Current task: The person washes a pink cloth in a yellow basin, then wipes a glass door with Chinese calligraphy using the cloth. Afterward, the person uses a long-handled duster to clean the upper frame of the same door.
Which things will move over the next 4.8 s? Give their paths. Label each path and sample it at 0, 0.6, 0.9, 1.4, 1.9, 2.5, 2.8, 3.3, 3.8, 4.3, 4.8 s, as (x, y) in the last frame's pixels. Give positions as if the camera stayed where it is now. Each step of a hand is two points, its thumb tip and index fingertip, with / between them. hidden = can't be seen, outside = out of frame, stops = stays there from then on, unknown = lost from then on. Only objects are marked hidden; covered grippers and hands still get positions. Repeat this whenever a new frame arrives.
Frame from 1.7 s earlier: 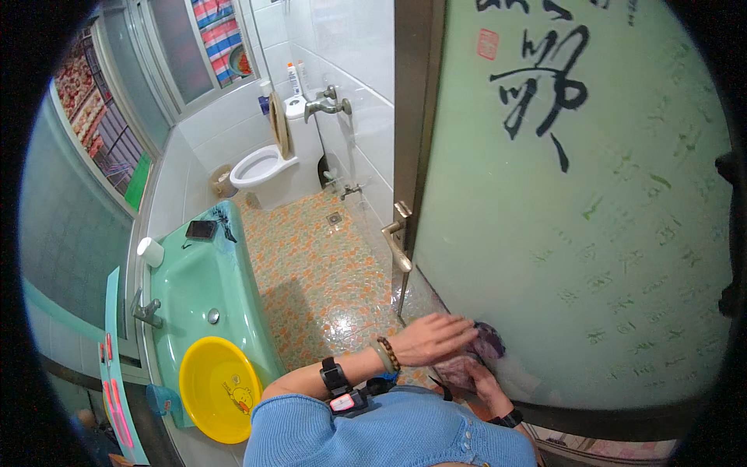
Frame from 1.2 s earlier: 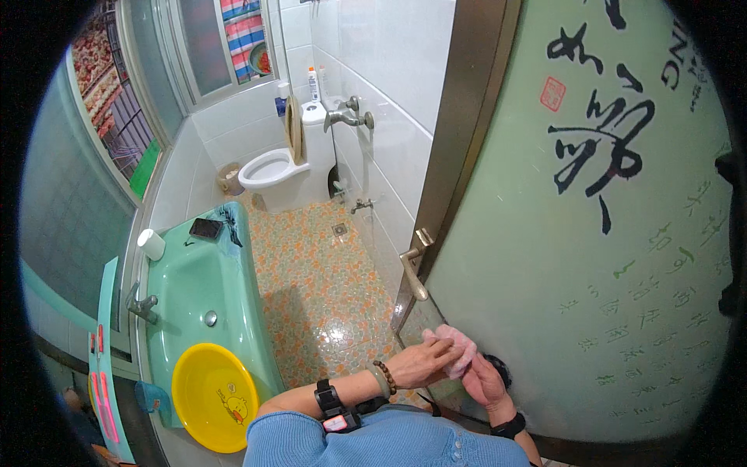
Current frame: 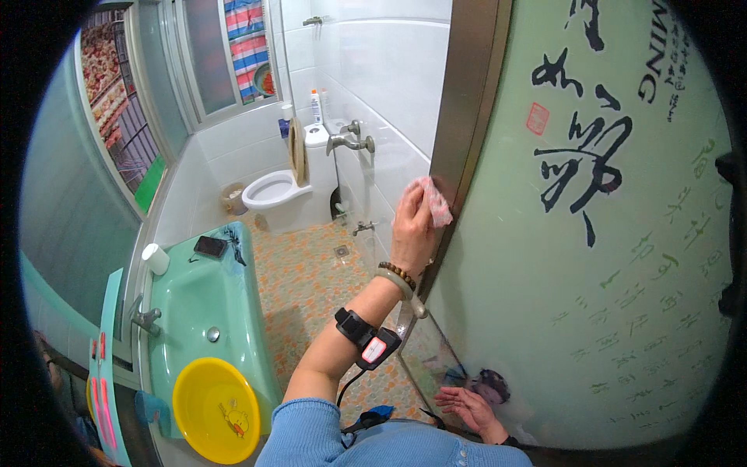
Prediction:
pink cloth: (434, 202) (448, 130) (451, 100) (452, 127) (457, 247) (201, 385) (239, 430) (239, 430) (239, 430) hidden hidden
left hand: (428, 212)/(433, 186) (455, 154)/(468, 118) (452, 133)/(467, 96) (460, 150)/(467, 117) (447, 258)/(450, 255) (201, 380)/(199, 375) (222, 416)/(204, 393) (269, 378)/(257, 356) (347, 412)/(346, 388) (420, 413)/(432, 402) (467, 434)/(480, 432)
right hand: (462, 390)/(444, 390) (471, 392)/(455, 391) (467, 388)/(451, 388) (469, 394)/(454, 394) (468, 394)/(453, 398) (468, 394)/(453, 399) (466, 396)/(452, 400) (469, 405)/(456, 408) (474, 419)/(461, 420) (481, 437)/(468, 440) outside

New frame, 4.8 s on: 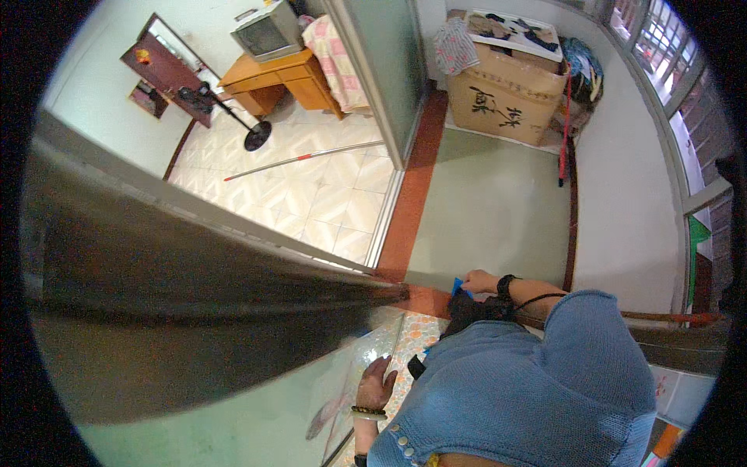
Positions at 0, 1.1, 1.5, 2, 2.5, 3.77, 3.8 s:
left hand: (396, 372)/(388, 357) (392, 338)/(383, 322) (420, 295)/(411, 283) (418, 246)/(412, 247) (391, 225)/(385, 232) (374, 209)/(370, 214) (367, 207)/(363, 212)
right hand: (465, 289)/(473, 289) (491, 281)/(498, 282) (527, 266)/(532, 269) (492, 211)/(494, 214) (512, 220)/(517, 223) (436, 137)/(441, 138) (427, 136)/(433, 137)

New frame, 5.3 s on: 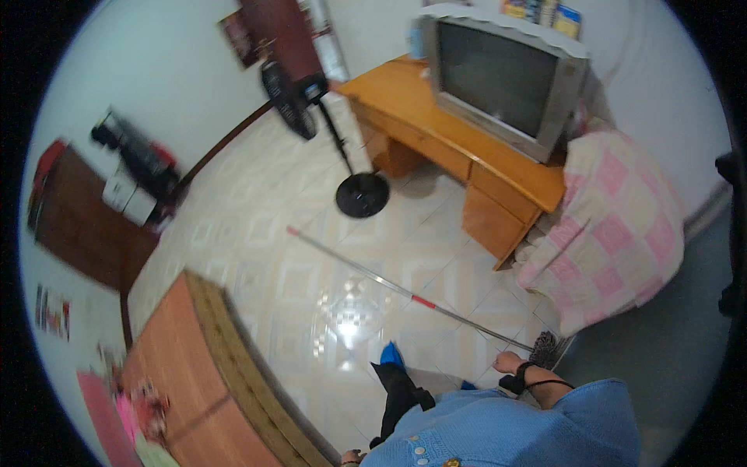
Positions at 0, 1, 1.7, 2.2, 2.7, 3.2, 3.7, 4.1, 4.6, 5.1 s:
long-handled duster with red grip: (423, 301) (423, 301) (424, 315) (414, 336) (385, 345) (449, 327) (478, 282) (501, 182) (515, 196) (469, 264)
left hand: (369, 445)/(359, 441) (313, 418)/(304, 419) (333, 403)/(322, 402) (339, 395)/(328, 390) (365, 342)/(368, 320) (368, 299)/(368, 279) (394, 237)/(394, 232) (398, 215)/(393, 214) (417, 241)/(412, 238) (421, 231)/(415, 230)
right hand: (492, 366)/(500, 367) (441, 332)/(446, 332) (443, 324)/(444, 321) (431, 343)/(439, 340) (421, 348)/(422, 345) (410, 329)/(418, 323) (431, 265)/(436, 262) (532, 199)/(537, 197) (560, 206)/(564, 208) (432, 245)/(438, 245)

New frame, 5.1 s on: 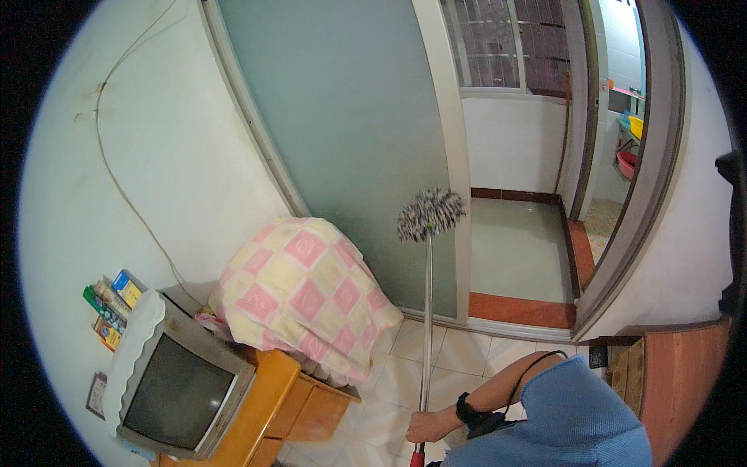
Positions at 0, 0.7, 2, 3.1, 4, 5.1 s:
long-handled duster with red grip: (424, 403) (408, 398) (414, 380) (445, 343) (416, 188) (452, 319)
left hand: (408, 456)/(405, 463) (409, 446)/(406, 453) (406, 465)/outside (416, 450)/(413, 454) (431, 383)/(424, 390) (418, 424)/(414, 431)
right hand: (422, 440)/(420, 434) (414, 371)/(415, 367) (417, 334)/(416, 330) (439, 401)/(439, 395) (403, 96)/(405, 90) (447, 402)/(446, 398)

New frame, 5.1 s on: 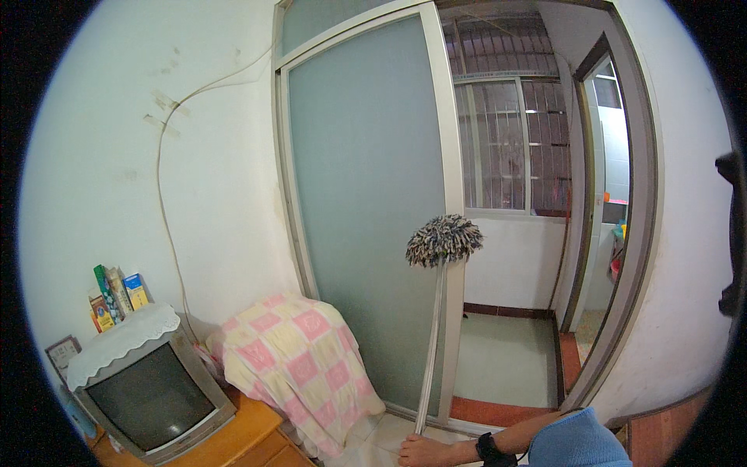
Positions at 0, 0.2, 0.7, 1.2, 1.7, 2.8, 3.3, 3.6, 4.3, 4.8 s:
long-handled duster with red grip: (425, 397) (430, 393) (430, 376) (431, 384) (450, 400) (477, 302) (509, 254) (528, 249) (547, 235) (541, 250)
left hand: outside outside (379, 462)/outside (398, 456)/(390, 462) (402, 460)/(390, 465) (464, 366)/(458, 371) (497, 303)/(493, 305) (496, 317)/(492, 319) (529, 271)/(527, 271) (515, 296)/(514, 295)
right hand: outside/(410, 463) (414, 458)/(411, 454) (407, 421)/(400, 413) (459, 348)/(442, 350) (493, 336)/(465, 342) (490, 248)/(482, 253) (514, 222)/(507, 225) (527, 214)/(520, 218) (524, 210)/(529, 212) (542, 199)/(545, 201)

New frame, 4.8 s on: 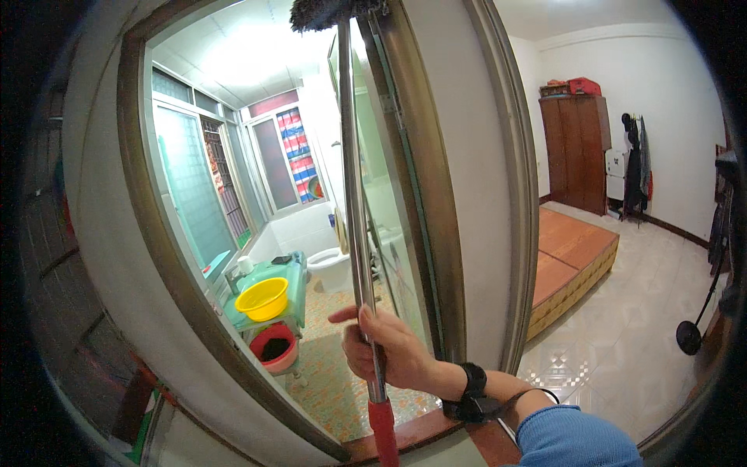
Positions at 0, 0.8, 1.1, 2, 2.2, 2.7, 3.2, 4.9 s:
long-handled duster with red grip: (381, 414) (337, 368) (344, 420) (350, 386) (384, 377) (354, 353) (381, 400) (331, 403)
right hand: (366, 309)/(330, 323) (302, 199)/(298, 216) (315, 297)/(310, 311) (320, 247)/(327, 279) (337, 355)/(342, 376) (318, 209)/(328, 234) (336, 349)/(343, 365) (329, 270)/(337, 295)

